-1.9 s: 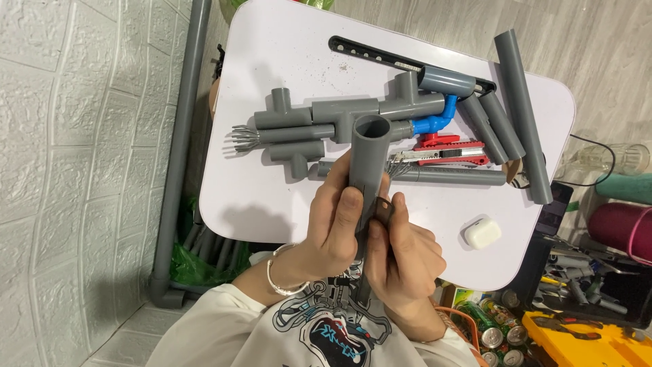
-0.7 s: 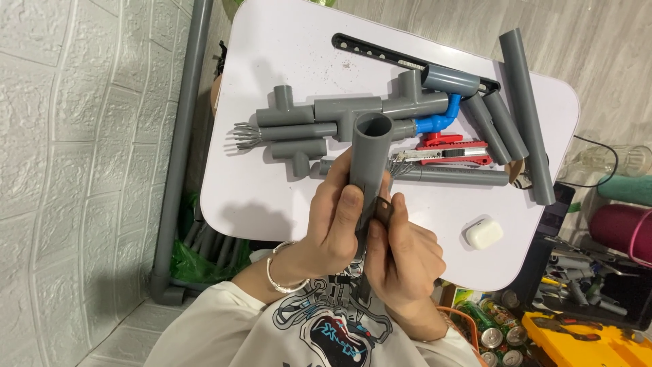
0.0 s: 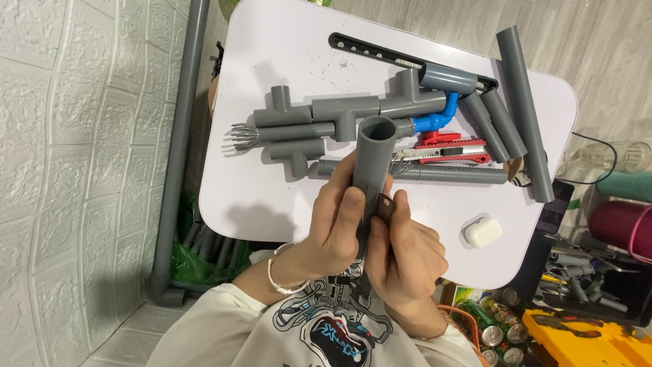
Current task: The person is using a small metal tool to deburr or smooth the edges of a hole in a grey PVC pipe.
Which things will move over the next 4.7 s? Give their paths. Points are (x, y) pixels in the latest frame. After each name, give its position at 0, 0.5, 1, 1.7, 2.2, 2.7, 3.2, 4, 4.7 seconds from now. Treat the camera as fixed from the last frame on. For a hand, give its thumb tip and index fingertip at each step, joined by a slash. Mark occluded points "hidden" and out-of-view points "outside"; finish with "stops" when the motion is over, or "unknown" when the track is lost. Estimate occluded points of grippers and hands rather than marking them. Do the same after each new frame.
grey PVC pipe with slit: (369, 183) (365, 184) (364, 185) (302, 149) (325, 160) (345, 170) (344, 175) (348, 180) (349, 178)
flat metal blade tool: (373, 247) (378, 255) (385, 252) (363, 238) stops
left hand: (356, 192)/(383, 155) (351, 191)/(385, 164) (379, 199)/(393, 142) (335, 148)/(319, 111) (303, 145)/(345, 110) (329, 160)/(370, 139) (329, 169)/(367, 149) (331, 174)/(365, 146) (333, 172)/(365, 152)
right hand: (385, 215)/(405, 201) (397, 224)/(424, 204) (402, 217)/(427, 191) (370, 191)/(378, 163) (372, 200)/(381, 169) (372, 210)/(382, 187) (372, 212)/(383, 193) stops

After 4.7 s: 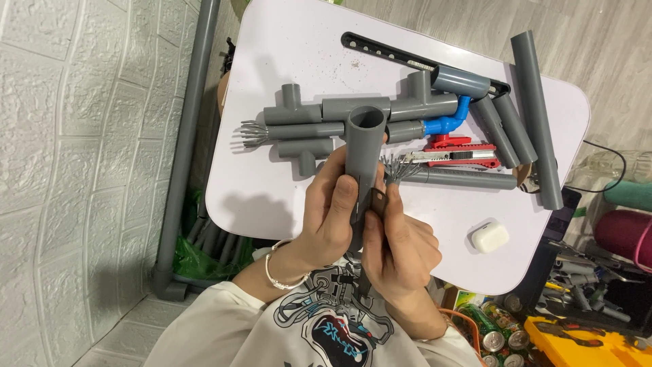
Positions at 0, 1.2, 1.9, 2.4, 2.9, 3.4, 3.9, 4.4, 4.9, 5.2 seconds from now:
grey PVC pipe with slit: (361, 179) (367, 183) (366, 180) (372, 181) (376, 183) (375, 184) (379, 183) (429, 181) (456, 172) (506, 170)
flat metal blade tool: (370, 241) (374, 243) (372, 245) (376, 246) (378, 249) (377, 250) (380, 251) (412, 254) (430, 255) (451, 246)
left hand: (344, 173)/(377, 153) (351, 176)/(385, 153) (352, 185)/(384, 146) (360, 184)/(392, 146) (363, 187)/(397, 152) (362, 190)/(394, 154) (365, 192)/(398, 151) (408, 206)/(443, 172) (437, 193)/(481, 160) (492, 223)/(526, 139)
right hand: (382, 216)/(392, 198) (385, 218)/(398, 202) (380, 218)/(397, 203) (385, 218)/(402, 204) (387, 221)/(406, 205) (387, 221)/(407, 206) (391, 218)/(412, 206) (432, 216)/(469, 210) (452, 215)/(496, 216) (477, 203)/(538, 210)

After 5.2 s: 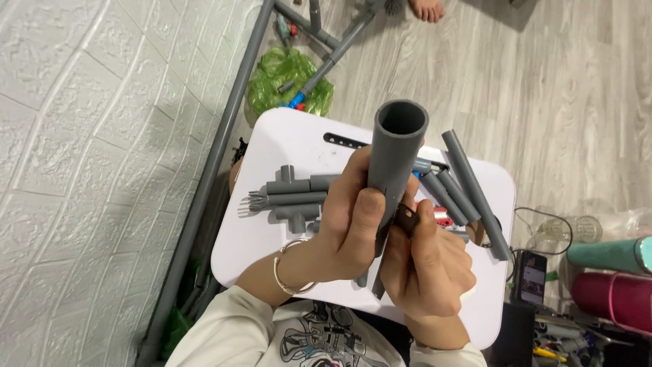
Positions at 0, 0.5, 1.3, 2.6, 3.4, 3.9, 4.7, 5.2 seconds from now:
grey PVC pipe with slit: (388, 178) (396, 180) (392, 179) (395, 187) (409, 192) (389, 188) (361, 195) (339, 197)
flat metal blade tool: (392, 248) (396, 250) (393, 255) (397, 254) (405, 263) (391, 257) (382, 266) (390, 267)
left hand: (377, 195)/(403, 168) (381, 193)/(411, 169) (369, 187)/(419, 144) (383, 213)/(407, 166) (418, 232)/(415, 158) (374, 201)/(392, 133) (360, 199)/(359, 155) (323, 178)/(349, 128)
right hand: (408, 221)/(431, 213) (412, 225)/(444, 208) (408, 231)/(436, 213) (414, 233)/(447, 217) (430, 237)/(460, 217) (404, 234)/(436, 214) (388, 236)/(411, 209) (396, 235)/(420, 197)

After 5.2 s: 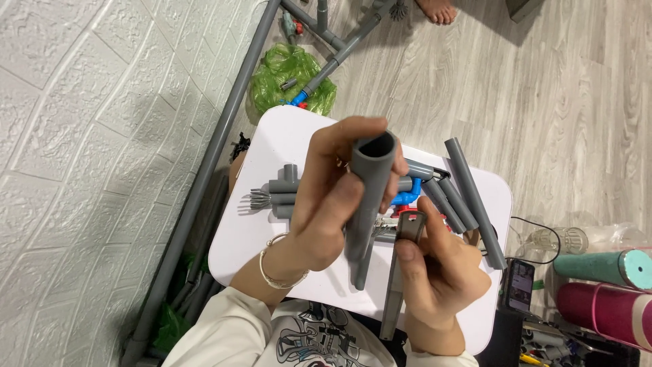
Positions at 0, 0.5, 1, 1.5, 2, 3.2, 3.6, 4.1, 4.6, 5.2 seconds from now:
grey PVC pipe with slit: (367, 199) (338, 206) (339, 201) (348, 203) (365, 210) (368, 214) (364, 208) (375, 214) (367, 211) (368, 213)
flat metal blade tool: (398, 272) (414, 230) (413, 231) (389, 244) (380, 268) (380, 264) (378, 264) (383, 263) (380, 265) (380, 269)
left hand: (353, 179)/(379, 133) (307, 166)/(332, 153) (309, 181)/(329, 158) (320, 155)/(352, 148) (347, 174)/(375, 160) (356, 185)/(375, 166) (346, 184)/(366, 167) (366, 194)/(382, 175) (351, 184)/(375, 169) (351, 184)/(376, 170)
right hand: (404, 241)/(431, 205) (442, 210)/(430, 208) (447, 236)/(401, 182) (393, 239)/(390, 245) (391, 245)/(395, 251) (387, 242)/(405, 271) (385, 241)/(402, 270) (396, 242)/(413, 271) (386, 244)/(400, 269) (386, 247)/(411, 275)

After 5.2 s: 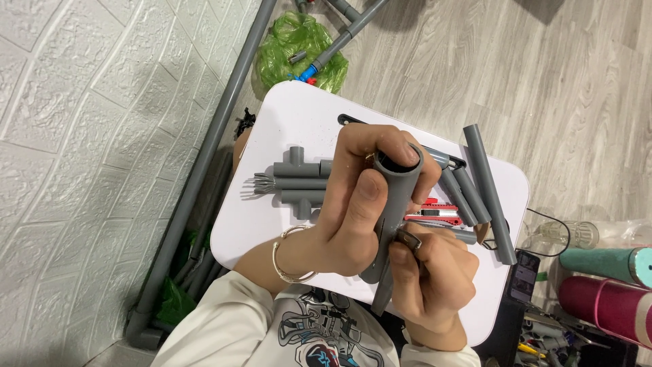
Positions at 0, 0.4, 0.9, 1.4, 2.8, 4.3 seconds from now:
grey PVC pipe with slit: (391, 212) (397, 211) (387, 209) (368, 208) (385, 200) (376, 186)
flat metal blade tool: (393, 265) (394, 265) (417, 274) (408, 263) (394, 254) (394, 222)
left hand: (375, 178)/(402, 163) (383, 184)/(407, 165) (368, 166)/(398, 150) (346, 152)/(377, 136) (369, 161)/(391, 135) (352, 145)/(377, 124)
right hand: (401, 243)/(426, 273) (404, 241)/(421, 270) (446, 246)/(437, 263) (426, 248)/(438, 197) (405, 228)/(424, 194) (397, 215)/(408, 183)

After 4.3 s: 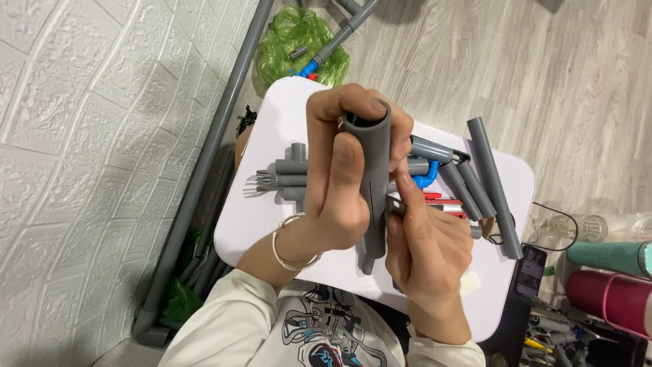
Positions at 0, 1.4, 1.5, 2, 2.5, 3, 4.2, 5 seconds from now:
grey PVC pipe with slit: (374, 183) (364, 184) (369, 191) (370, 185) (369, 193) (339, 188) (356, 202) (368, 203)
flat metal blade tool: (395, 219) (390, 218) (394, 220) (392, 218) (397, 221) (387, 218) (397, 265) (409, 274)
left hand: (348, 142)/(374, 120) (334, 151)/(358, 129) (339, 162)/(366, 140) (339, 157)/(365, 137) (343, 162)/(369, 140) (310, 154)/(341, 129) (333, 144)/(377, 122) (369, 125)/(432, 118)
right hand: (398, 212)/(409, 179) (389, 219)/(403, 190) (396, 223)/(407, 190) (388, 222)/(405, 190) (400, 221)/(411, 191) (387, 220)/(400, 190) (408, 236)/(416, 206) (433, 272)/(432, 227)

